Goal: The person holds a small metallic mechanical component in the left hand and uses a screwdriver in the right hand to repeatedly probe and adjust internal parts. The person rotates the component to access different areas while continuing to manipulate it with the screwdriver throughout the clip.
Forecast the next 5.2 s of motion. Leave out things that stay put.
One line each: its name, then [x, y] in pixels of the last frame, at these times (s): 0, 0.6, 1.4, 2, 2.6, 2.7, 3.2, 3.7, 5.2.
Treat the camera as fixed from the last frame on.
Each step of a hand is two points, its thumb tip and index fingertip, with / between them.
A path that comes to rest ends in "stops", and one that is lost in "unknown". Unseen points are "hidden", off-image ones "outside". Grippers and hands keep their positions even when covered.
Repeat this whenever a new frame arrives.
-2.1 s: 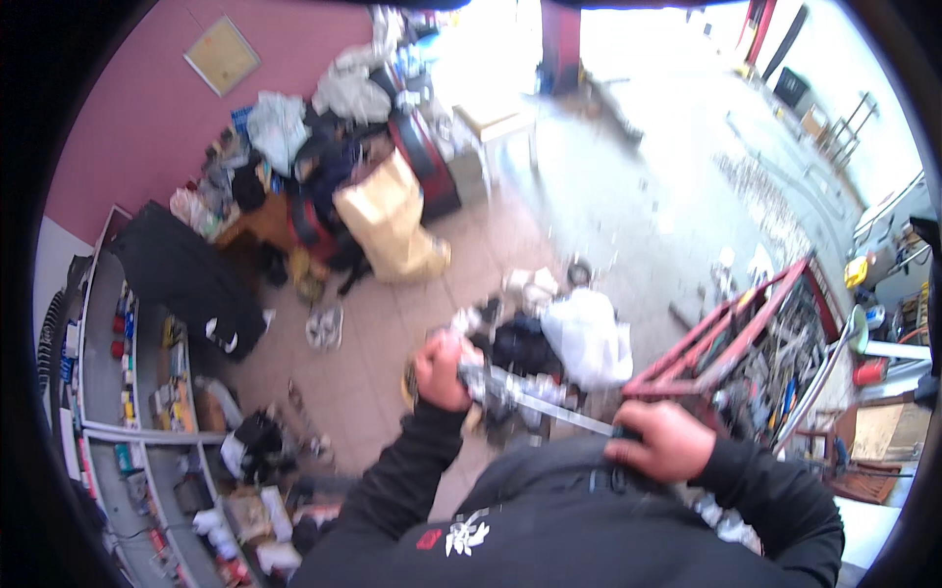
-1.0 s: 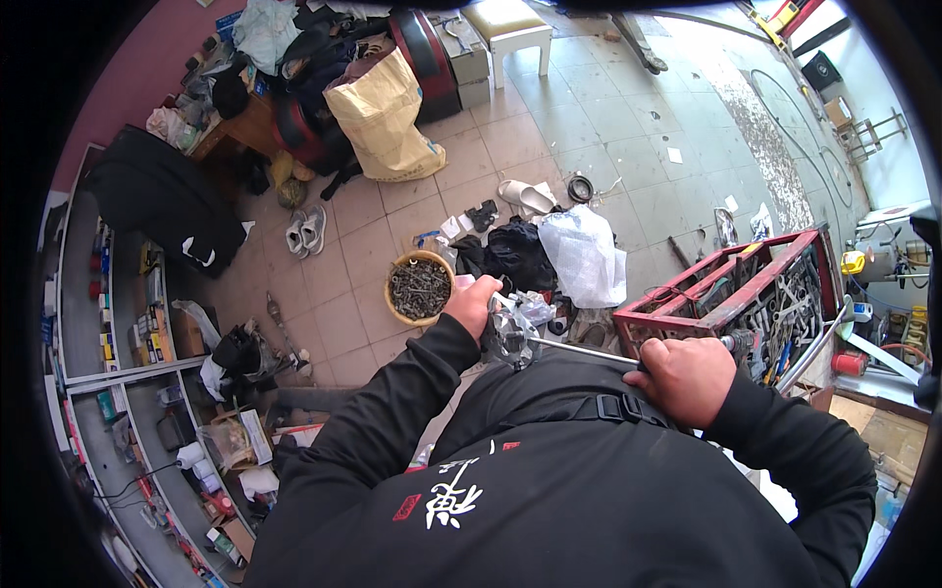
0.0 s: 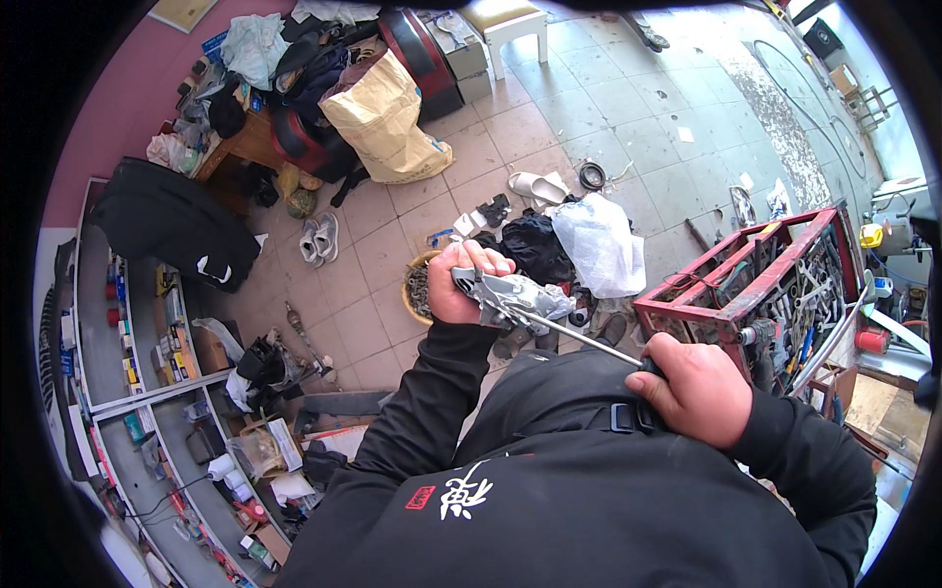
silver metal mechanical component: [512, 297] [511, 304] [530, 344] [542, 358] [547, 366] [545, 364] [551, 358] [528, 345] [510, 288]
long screwdriver with dark handle: [614, 353] [615, 355] [631, 381] [641, 387] [638, 372] [639, 366] [643, 362] [661, 335] [598, 336]
left hand: [447, 246]/[464, 277] [454, 238]/[474, 275] [516, 285]/[519, 312] [546, 301]/[541, 329] [558, 312]/[550, 339] [553, 307]/[547, 336] [537, 269]/[555, 333] [515, 240]/[545, 304] [454, 217]/[475, 248]
right hand: [631, 383]/[664, 373] [641, 391]/[671, 376] [661, 405]/[688, 391] [668, 405]/[692, 389] [670, 383]/[693, 360] [671, 378]/[693, 354] [677, 375]/[698, 351] [684, 355]/[703, 329] [607, 360]/[631, 342]

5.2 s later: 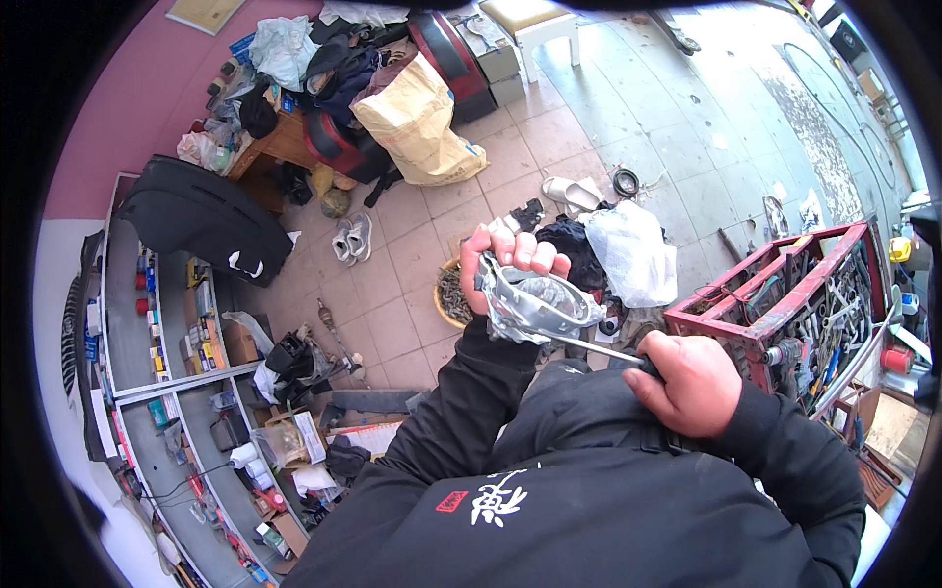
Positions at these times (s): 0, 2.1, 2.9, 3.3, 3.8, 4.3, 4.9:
silver metal mechanical component: [536, 304] [551, 258] [606, 282] [694, 330] [683, 349] [652, 361] [639, 397]
long screwdriver with dark handle: [621, 356] [694, 346] hidden hidden hidden hidden hidden
green screwdriver with yellow collar: hidden hidden hidden [828, 381] [785, 400] [765, 401] [749, 408]
left hand: [482, 232]/[502, 264] [545, 216]/[543, 210] [596, 188]/[601, 232] [674, 211]/[675, 272] [667, 228]/[664, 286] [653, 252]/[642, 303] [640, 317]/[635, 355]
right hand: [629, 381]/[654, 363] [689, 381]/[700, 373] [797, 394]/[799, 393] [818, 390]/[828, 382] [823, 427]/[833, 395] [809, 421]/[814, 391] [796, 420]/[791, 395]

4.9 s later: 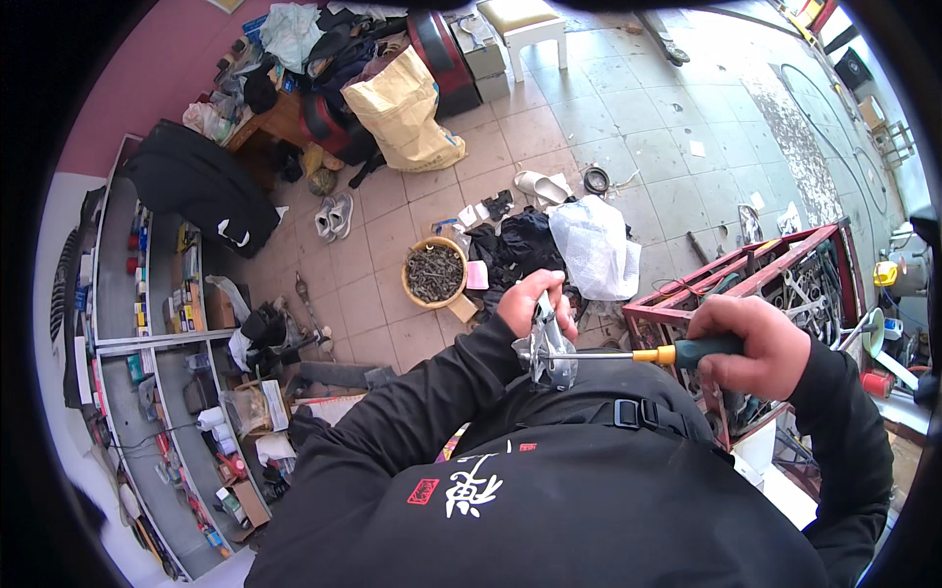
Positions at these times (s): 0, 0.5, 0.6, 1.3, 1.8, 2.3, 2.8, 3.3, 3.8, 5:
green screwdriver with yellow collar: [648, 354] [648, 353] [647, 348] [633, 368] [629, 367] [621, 370] [635, 371] [637, 372] [634, 359] [637, 357]
left hand: [552, 271]/[543, 306] [553, 281]/[544, 314] [554, 280]/[547, 310] [550, 295]/[542, 326] [543, 291]/[536, 324] [544, 298]/[537, 330] [549, 293]/[542, 325] [552, 294]/[547, 326] [545, 286]/[543, 316] [550, 284]/[546, 313]
right hand: [708, 373]/[701, 344] [710, 367]/[697, 338] [712, 365]/[699, 337] [693, 394]/[689, 365] [684, 389]/[672, 363] [672, 393]/[648, 364] [683, 386]/[661, 362] [691, 396]/[659, 364] [699, 360]/[688, 326] [695, 378]/[689, 348]

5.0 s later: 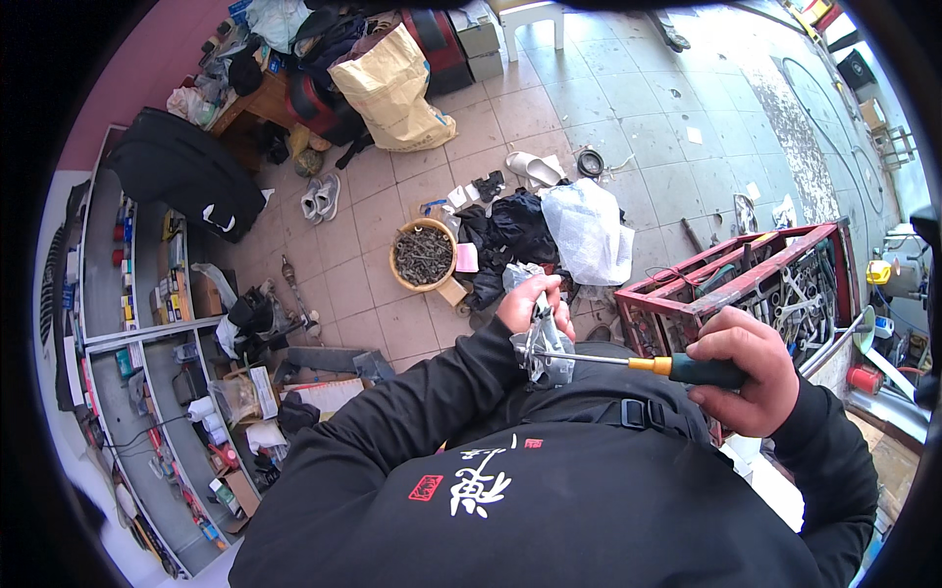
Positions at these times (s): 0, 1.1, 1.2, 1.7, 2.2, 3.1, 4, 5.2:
silver metal mechanical component: [545, 350] [547, 347] [544, 345] [546, 346] [551, 349] [548, 350] [591, 319] [610, 293]
green screwdriver with yellow collar: [642, 363] [643, 359] [641, 356] [639, 359] [646, 374] [644, 367] [682, 334] hidden
left hand: [547, 275]/[543, 306] [550, 273]/[549, 302] [549, 273]/[547, 301] [553, 273]/[550, 301] [563, 275]/[555, 304] [557, 277]/[549, 304] [580, 251]/[583, 276] [546, 310]/[543, 306]
right hand: [700, 386]/[697, 357] [711, 379]/[717, 346] [706, 382]/[719, 347] [710, 378]/[719, 347] [699, 396]/[679, 363] [691, 395]/[691, 373] [602, 345]/[638, 335] [633, 318]/[643, 318]

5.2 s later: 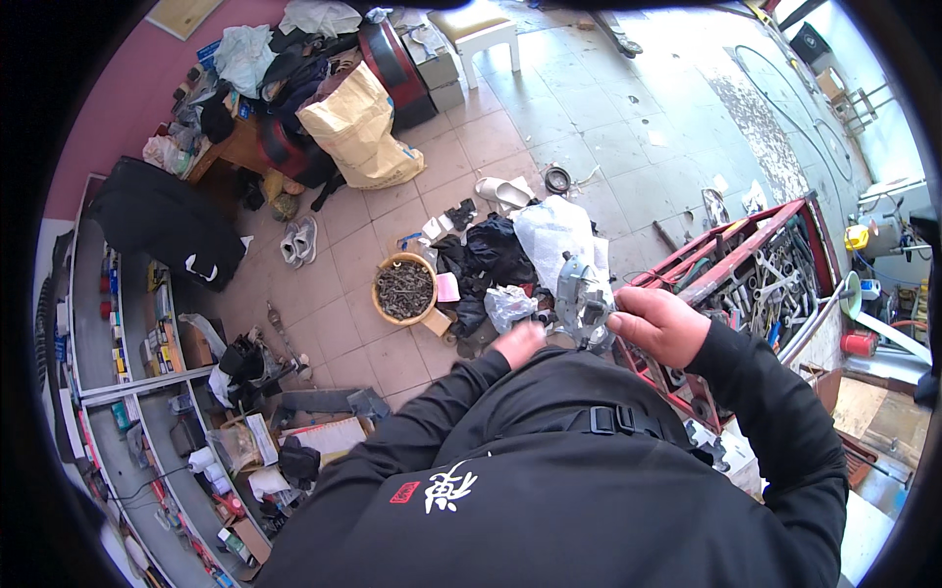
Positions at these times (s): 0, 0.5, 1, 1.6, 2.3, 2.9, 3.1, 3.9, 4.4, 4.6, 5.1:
silver metal mechanical component: [583, 301] [592, 311] [594, 327] [583, 308] [578, 304] [574, 238] [551, 232] [536, 232] [541, 229] [539, 227] [542, 235]
green screwdriver with yellow collar: hidden hidden hidden hidden [616, 337] [593, 311] [585, 299] [600, 285] [610, 279] [612, 275] [617, 288]
left hand: [528, 327]/[525, 324] [575, 337]/[597, 304] [576, 335]/[592, 308] [589, 330]/[588, 273] [582, 326]/[578, 272] [565, 257]/[577, 209] [549, 254]/[563, 203] [549, 249]/[528, 189] [555, 245]/[539, 198] [555, 241]/[536, 193] [555, 249]/[540, 199]
right hand: [608, 321]/[619, 321] [606, 332]/[620, 327] [605, 341]/[622, 338] [590, 304]/[592, 330] [596, 304]/[593, 292] [594, 266]/[594, 250] [586, 341]/[589, 330] [636, 329]/[623, 311] [657, 328]/[654, 316] [658, 328]/[665, 303] [659, 344]/[665, 314]

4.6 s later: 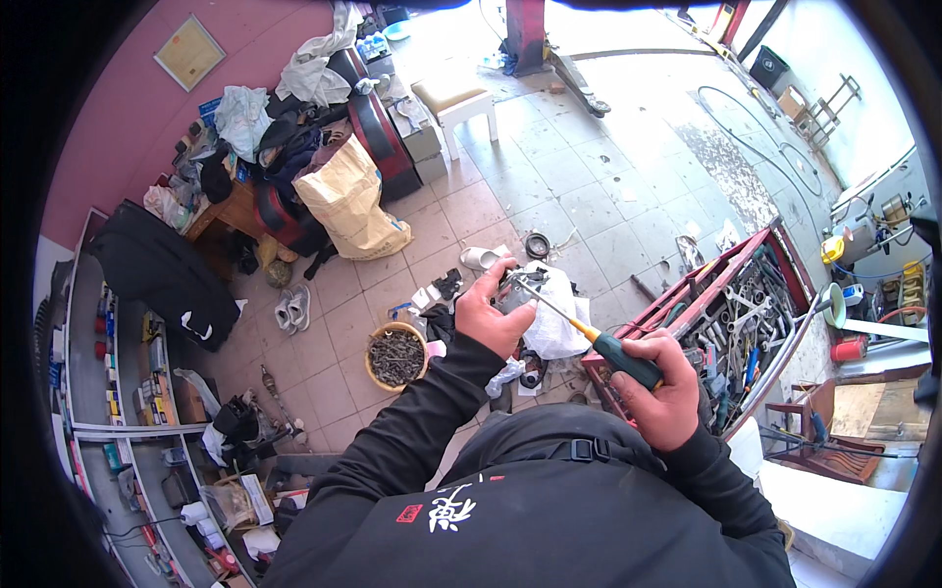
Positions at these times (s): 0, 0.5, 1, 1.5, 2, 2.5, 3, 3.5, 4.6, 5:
silver metal mechanical component: [518, 291] [521, 298] [528, 305] [524, 304] [525, 300] [526, 301] [528, 303] [536, 309] [532, 299] [540, 297]
green screwdriver with yellow collar: [581, 326] [586, 337] [593, 341] [589, 346] [595, 341] [595, 339] [590, 348] [603, 347] [612, 350] [617, 339]
left hand: [532, 303]/[514, 262] [533, 310]/[517, 267] [540, 319]/[523, 275] [535, 317]/[519, 273] [538, 316]/[518, 271] [539, 317]/[520, 272] [540, 317]/[523, 271] [549, 323]/[531, 277] [547, 312]/[527, 262] [554, 310]/[536, 259]
right hand: [625, 366]/[629, 344] [628, 380]/[630, 353] [635, 388]/[629, 353] [627, 398]/[621, 353] [647, 377]/[630, 370] [655, 361]/[623, 380] [623, 403]/[629, 361] [634, 391]/[634, 349] [655, 389]/[636, 356] [660, 379]/[641, 348]

